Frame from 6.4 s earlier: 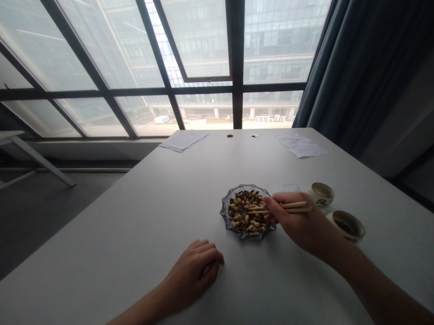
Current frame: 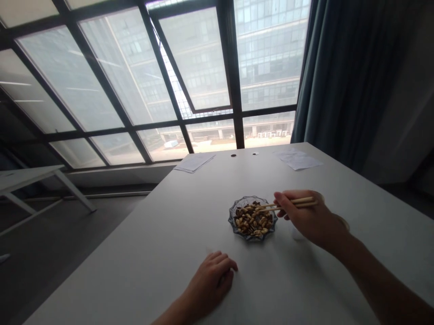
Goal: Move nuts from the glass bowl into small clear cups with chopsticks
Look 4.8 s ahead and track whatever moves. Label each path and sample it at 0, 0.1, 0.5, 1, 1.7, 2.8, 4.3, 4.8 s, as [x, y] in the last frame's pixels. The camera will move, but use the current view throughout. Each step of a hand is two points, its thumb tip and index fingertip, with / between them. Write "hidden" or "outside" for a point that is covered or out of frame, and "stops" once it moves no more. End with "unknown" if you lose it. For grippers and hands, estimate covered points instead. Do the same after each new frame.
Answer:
pair of wooden chopsticks: hidden hidden [284, 196] [277, 203] [280, 207] [288, 202] [360, 260] [354, 270]
left hand: [228, 271]/[237, 274] [229, 271]/[237, 274] [235, 274]/[241, 278] outside [317, 308]/[309, 304] [313, 306]/[328, 291] [263, 300]/[282, 293] [229, 288]/[245, 284]

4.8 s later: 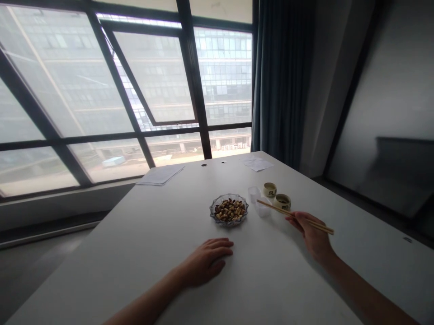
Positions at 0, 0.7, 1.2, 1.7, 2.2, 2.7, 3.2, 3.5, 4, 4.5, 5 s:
pair of wooden chopsticks: [295, 216] [290, 219] [284, 226] [259, 216] [257, 221] [253, 219] [282, 208] [306, 221] [304, 218] [279, 218] [254, 212]
small tan nut: hidden hidden hidden hidden hidden hidden [249, 197] [274, 208] hidden hidden hidden
right hand: [297, 213]/[294, 214] [304, 212]/[293, 217] [295, 218]/[283, 223] [260, 206]/[256, 214] [258, 218]/[254, 222] [254, 214]/[251, 221] [285, 202]/[279, 206] [307, 213]/[300, 216] [309, 212]/[301, 215] [284, 213]/[278, 217] [254, 208]/[252, 214]

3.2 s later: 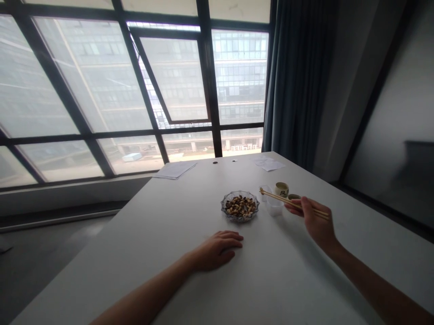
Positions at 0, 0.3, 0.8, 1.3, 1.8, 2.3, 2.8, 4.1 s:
pair of wooden chopsticks: [296, 204] [320, 220] [318, 217] [291, 215] [265, 208] [291, 204] [312, 207] [265, 207]
small tan nut: [262, 191] [286, 204] hidden hidden hidden hidden hidden hidden
right hand: [299, 198]/[292, 203] [322, 211]/[314, 215] [324, 210]/[315, 214] [297, 210]/[290, 214] [266, 203]/[263, 210] [296, 198]/[288, 202] [317, 200]/[310, 206] [265, 200]/[262, 208]

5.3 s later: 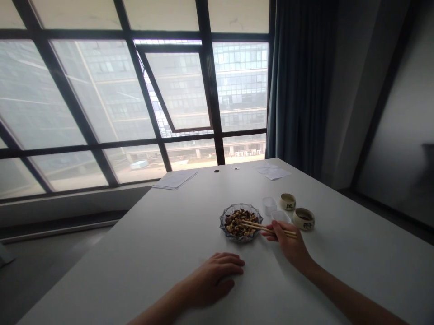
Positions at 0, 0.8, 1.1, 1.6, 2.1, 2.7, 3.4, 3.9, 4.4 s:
pair of wooden chopsticks: [269, 229] [322, 207] [310, 200] [273, 196] [269, 204] [265, 201] [279, 192] [289, 187] [268, 204]
left hand: [232, 286]/[246, 277] [235, 284]/[247, 276] [237, 285]/[248, 276] [241, 284]/[249, 275] [241, 278]/[249, 273] [240, 279]/[249, 273] [241, 281]/[250, 275] [244, 278]/[251, 274] [242, 275]/[250, 271]
right hand: [272, 221]/[266, 228] [326, 200]/[322, 205] [313, 189]/[309, 198] [262, 182]/[269, 197] [259, 194]/[265, 205] [256, 188]/[263, 199] [272, 175]/[277, 189] [281, 172]/[286, 184] [257, 192]/[265, 204]

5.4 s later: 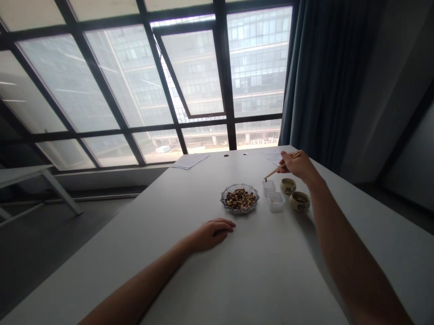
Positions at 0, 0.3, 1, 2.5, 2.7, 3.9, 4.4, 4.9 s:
pair of wooden chopsticks: [282, 166] [278, 167] [257, 182] [262, 176] [278, 167] [260, 183] [259, 183] [277, 169]
small dark nut: hidden hidden hidden [253, 187] [266, 179] hidden hidden hidden
right hand: [278, 152]/[280, 162] [272, 153]/[275, 163] [250, 176]/[256, 184] [254, 170]/[262, 180] [268, 160]/[273, 170] [251, 180]/[258, 185] [252, 175]/[260, 185] [267, 161]/[273, 172]

